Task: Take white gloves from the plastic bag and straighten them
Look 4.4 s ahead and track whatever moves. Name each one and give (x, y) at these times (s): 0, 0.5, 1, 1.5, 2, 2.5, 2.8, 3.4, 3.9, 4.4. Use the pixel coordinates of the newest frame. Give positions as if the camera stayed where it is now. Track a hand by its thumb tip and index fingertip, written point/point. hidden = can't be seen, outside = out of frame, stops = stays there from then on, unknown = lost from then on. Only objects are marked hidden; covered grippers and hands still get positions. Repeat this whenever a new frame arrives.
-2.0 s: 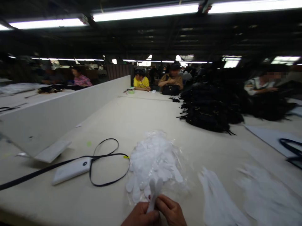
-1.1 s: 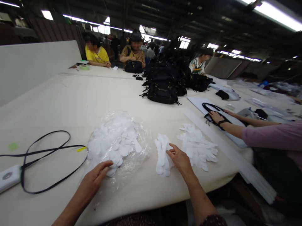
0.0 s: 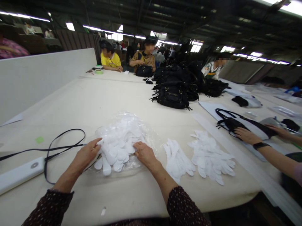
thick bunch of white glove pieces: hidden hidden hidden hidden hidden (116, 151) (113, 147) (118, 145) (114, 151) (114, 157)
left hand: (99, 144)/(101, 139) (109, 151)/(113, 148) (107, 156)/(112, 152) (106, 157)/(112, 152) (106, 157)/(111, 151) (105, 156)/(110, 150) (101, 153)/(105, 147) (108, 153)/(113, 148) (108, 153)/(112, 161) (113, 155)/(118, 157)
right hand: (137, 152)/(133, 148) (125, 148)/(123, 147) (128, 148)/(126, 148) (123, 157)/(117, 145) (121, 154)/(116, 152) (124, 143)/(120, 143) (126, 139)/(122, 139) (131, 138)/(127, 137) (134, 142)/(129, 141) (120, 168)/(118, 170)

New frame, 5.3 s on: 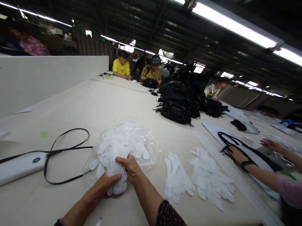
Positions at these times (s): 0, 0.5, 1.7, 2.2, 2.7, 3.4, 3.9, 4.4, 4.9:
thick bunch of white glove pieces: (117, 169) (115, 171) (111, 184) (118, 191) (119, 193) (118, 188) (115, 192) (118, 194) (113, 189)
right hand: (117, 156)/(118, 152) (118, 157)/(117, 152) (103, 203)/(109, 178) (117, 176)/(117, 168) (134, 153)/(134, 152) (130, 160)/(130, 155) (122, 163)/(123, 158) (122, 165)/(124, 162) (138, 148)/(138, 149)

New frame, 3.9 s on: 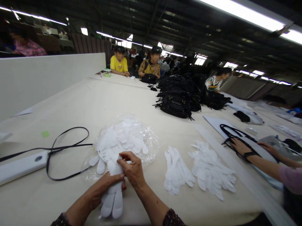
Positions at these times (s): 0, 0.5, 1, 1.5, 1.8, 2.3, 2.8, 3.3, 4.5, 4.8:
thick bunch of white glove pieces: (114, 185) (116, 187) (111, 182) (114, 182) (119, 186) (120, 185) (119, 191) (120, 185) (115, 185) (117, 184)
left hand: (124, 173)/(126, 176) (129, 180)/(129, 185) (121, 170)/(124, 175) (124, 177)/(124, 178) (126, 189)/(129, 190) (124, 184)/(130, 192) (122, 188)/(132, 191) (126, 182)/(130, 189) (121, 178)/(127, 178) (126, 183)/(127, 185)
right hand: (120, 158)/(120, 153) (119, 159)/(121, 156) (133, 142)/(135, 144) (120, 165)/(126, 151) (115, 181)/(112, 173) (119, 181)/(114, 168) (128, 160)/(121, 158) (128, 155)/(125, 151) (123, 162)/(123, 161) (124, 170)/(127, 159)

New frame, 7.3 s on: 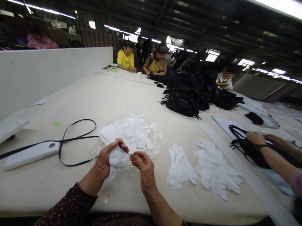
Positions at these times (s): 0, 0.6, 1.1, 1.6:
thick bunch of white glove pieces: (115, 148) (114, 151) (120, 158) (133, 182)
left hand: (120, 142)/(122, 143) (118, 144)/(120, 142) (129, 159)/(129, 166) (138, 195)/(142, 199)
right hand: (134, 155)/(134, 153) (124, 165)/(127, 162) (135, 163)/(131, 159) (125, 181)/(122, 174)

